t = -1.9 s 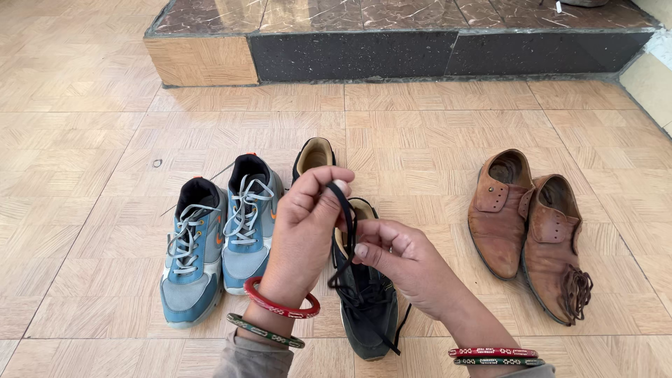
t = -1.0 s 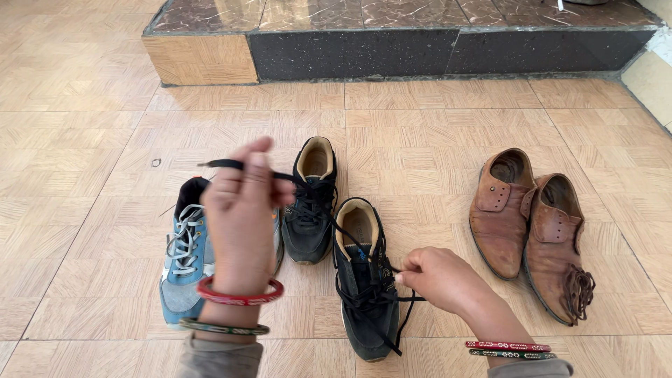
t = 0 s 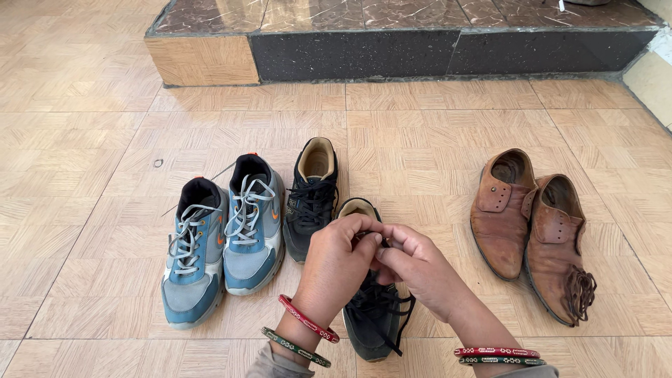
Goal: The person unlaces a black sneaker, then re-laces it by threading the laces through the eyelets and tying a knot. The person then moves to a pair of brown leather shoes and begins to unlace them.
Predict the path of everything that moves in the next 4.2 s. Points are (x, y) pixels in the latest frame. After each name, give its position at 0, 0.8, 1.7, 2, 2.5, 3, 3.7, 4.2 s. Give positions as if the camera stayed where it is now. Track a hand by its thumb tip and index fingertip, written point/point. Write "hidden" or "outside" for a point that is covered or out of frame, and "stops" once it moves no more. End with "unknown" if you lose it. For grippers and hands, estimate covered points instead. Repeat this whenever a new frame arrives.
black sneaker with tan lining: (369, 292) (369, 290) (370, 280) stops
black shoelace: (378, 294) (386, 296) (403, 295) (395, 290) (386, 292) (383, 290) (382, 290) (389, 294)
left hand: (375, 234)/(379, 229) (371, 239)/(372, 234) (362, 272)/(363, 273) (366, 278)/(367, 280) (356, 277)/(364, 277) stops
right hand: (380, 247)/(365, 236) (375, 251)/(371, 224) (452, 248)/(462, 228) (410, 297)/(408, 275) (399, 302)/(389, 279) (394, 303)/(385, 283) (394, 302)/(385, 286) (401, 315)/(401, 294)

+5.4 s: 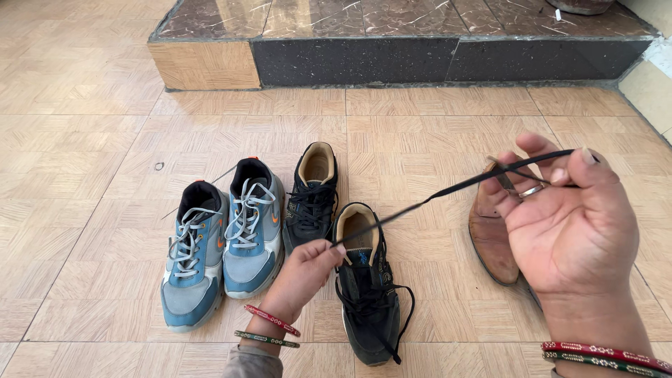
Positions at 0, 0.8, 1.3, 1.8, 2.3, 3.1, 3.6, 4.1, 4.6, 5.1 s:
black sneaker with tan lining: (366, 286) (366, 286) (366, 286) (365, 283) (366, 282) (362, 284) (364, 282) (364, 283) (364, 281) (366, 269)
black shoelace: (415, 208) (425, 341) (363, 288) (367, 289) (362, 294) (362, 294) (361, 295) (361, 296) (362, 298) (358, 290)
left hand: (345, 249)/(343, 267) (384, 327)/(392, 321) (348, 276)/(345, 284) (363, 293)/(343, 291) (354, 294)/(352, 287) (355, 295)/(355, 289) (355, 294)/(357, 287) (354, 292)/(357, 287) (358, 297)/(357, 286) (345, 280)/(349, 273)
right hand: (588, 158)/(568, 186) (465, 189)/(463, 204) (375, 294)/(365, 283) (377, 287)/(374, 295) (361, 295)/(367, 291) (370, 294)/(379, 301) (368, 290)/(367, 291) (366, 287)/(364, 290) (374, 296)/(368, 294) (354, 318)/(363, 296)

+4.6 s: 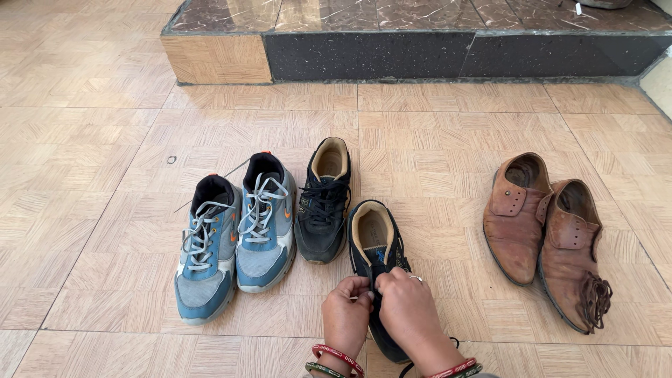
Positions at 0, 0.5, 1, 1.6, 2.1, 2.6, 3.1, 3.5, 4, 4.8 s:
black sneaker with tan lining: (378, 277) (381, 265) (371, 276) (380, 270) (381, 264) (381, 265) (393, 273) stops
black shoelace: (375, 294) (372, 286) (299, 250) (360, 275) (378, 281) (374, 279) (390, 287) (402, 281) (435, 250) (398, 277)
left hand: (370, 293)/(370, 282) (358, 275)/(363, 268) (160, 165)/(167, 163) (326, 242)/(317, 242) (338, 261)/(340, 242) (360, 269)/(359, 268) (377, 286)/(374, 277) (358, 242)/(357, 243) (381, 270)/(400, 236) (376, 263)/(367, 259)
right hand: (387, 292)/(381, 290) (367, 315)/(377, 292) (351, 363)/(362, 333) (366, 355)/(378, 335) (372, 353)/(375, 321) (387, 279)/(394, 276) (402, 267)/(408, 278) (423, 251)/(444, 270) (453, 203)/(430, 199) (410, 284)/(410, 270)

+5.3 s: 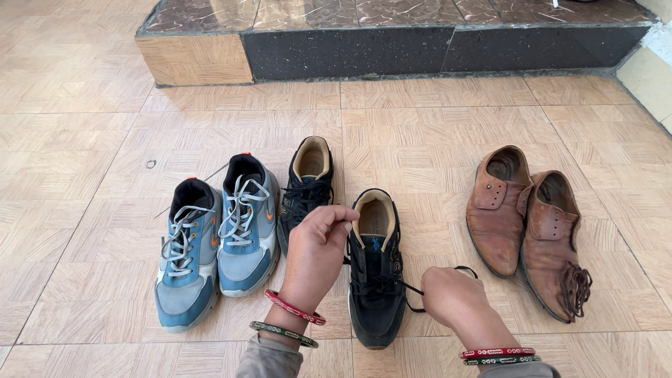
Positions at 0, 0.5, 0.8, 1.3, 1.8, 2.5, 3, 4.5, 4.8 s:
black sneaker with tan lining: (376, 269) (380, 272) (390, 286) (390, 286) (383, 275) (377, 265) (382, 262) (379, 270) (380, 273)
black shoelace: (380, 281) (350, 262) (357, 251) (349, 225) (377, 279) (422, 292) (425, 287) (361, 266) (383, 285)
left hand: (347, 222)/(353, 215) (262, 179)/(258, 148) (348, 216)/(368, 186) (268, 195)/(273, 184) (362, 268)/(364, 270) (355, 265)/(357, 264) (354, 270)/(357, 260) (265, 232)/(260, 240) (307, 218)/(303, 221)
right hand: (436, 295)/(435, 299) (411, 291)/(411, 278) (359, 259)/(354, 214) (402, 247)/(397, 258) (380, 273)/(385, 279) (370, 269)/(369, 269) (360, 266)/(364, 262) (376, 296)/(402, 280) (405, 308)/(416, 286)

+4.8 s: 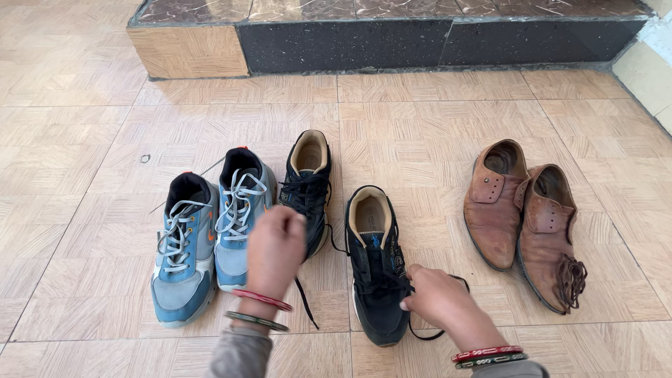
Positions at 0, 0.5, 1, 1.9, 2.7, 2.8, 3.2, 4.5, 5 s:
black sneaker with tan lining: (377, 267) (377, 267) (362, 249) (354, 259) (352, 260) (352, 260) (351, 259) (379, 281) (379, 281)
black shoelace: (378, 279) (387, 243) (333, 259) (329, 272) (329, 273) (329, 271) (335, 269) (379, 235) (360, 244)
left hand: (301, 213)/(297, 216) (347, 243)/(342, 244) (417, 291)/(423, 237) (379, 278)/(377, 269) (372, 267)/(371, 276) (377, 271)/(373, 276) (380, 267)/(375, 269) (344, 274)/(339, 262) (353, 259)/(340, 245)
right hand: (400, 302)/(412, 280) (431, 247)/(436, 263) (388, 265)/(388, 276) (388, 269)/(381, 268) (385, 270)/(377, 266) (384, 269)/(377, 262) (389, 271)/(389, 266) (425, 227)/(414, 236) (388, 239)/(372, 244)

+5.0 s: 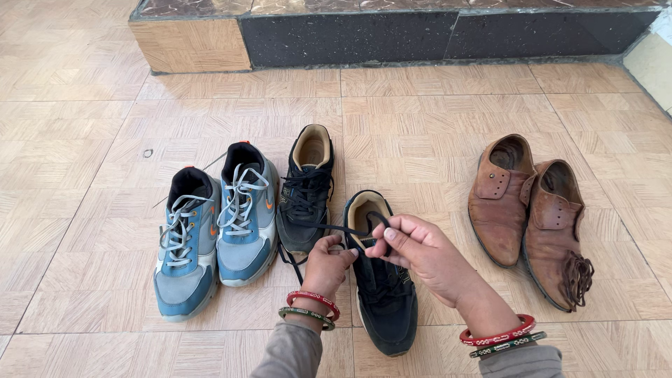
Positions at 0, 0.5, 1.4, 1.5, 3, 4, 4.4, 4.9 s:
black sneaker with tan lining: (381, 275) (383, 276) (371, 271) (371, 271) (372, 304) (379, 275) stops
black shoelace: (362, 236) (372, 225) (358, 256) (359, 255) (460, 193) (403, 254) (392, 257) (387, 262)
left hand: (354, 251)/(342, 237) (341, 250)/(338, 232) (328, 261)/(327, 260) (319, 261)/(318, 265) (451, 167)/(477, 139) (375, 251)/(370, 246) (367, 271)/(364, 268) (368, 270)/(370, 263)
right hand: (390, 230)/(375, 236) (419, 223)/(405, 227) (366, 305)/(396, 251) (366, 305)/(398, 253) (374, 257)/(383, 243) (395, 290)/(386, 286) (383, 270)/(383, 260) (381, 274)/(383, 263)

